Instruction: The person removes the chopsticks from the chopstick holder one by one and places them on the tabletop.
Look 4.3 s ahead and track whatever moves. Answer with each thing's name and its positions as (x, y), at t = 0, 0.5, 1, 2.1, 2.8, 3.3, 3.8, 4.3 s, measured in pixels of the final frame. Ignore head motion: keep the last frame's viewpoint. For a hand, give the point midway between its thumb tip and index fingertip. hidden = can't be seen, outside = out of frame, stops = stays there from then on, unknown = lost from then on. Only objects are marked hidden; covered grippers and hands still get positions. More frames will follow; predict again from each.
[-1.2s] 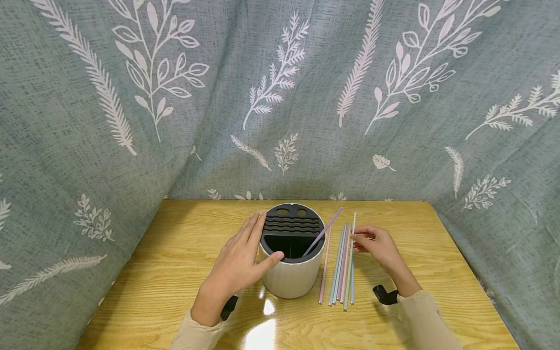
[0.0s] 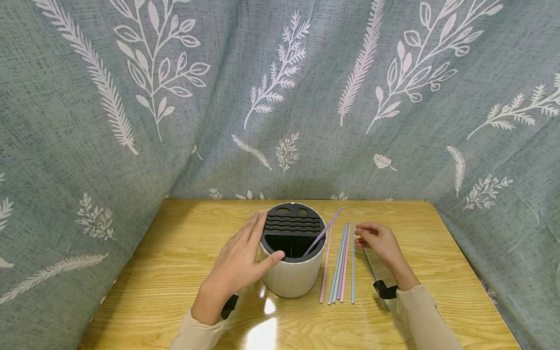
purple chopstick: (323, 232) (323, 232) (322, 233) (331, 227) (389, 211) (371, 239) (355, 261) (354, 260)
right hand: (349, 228) (341, 221) (327, 225) (332, 217) (399, 202) (371, 219) (351, 233) (350, 233)

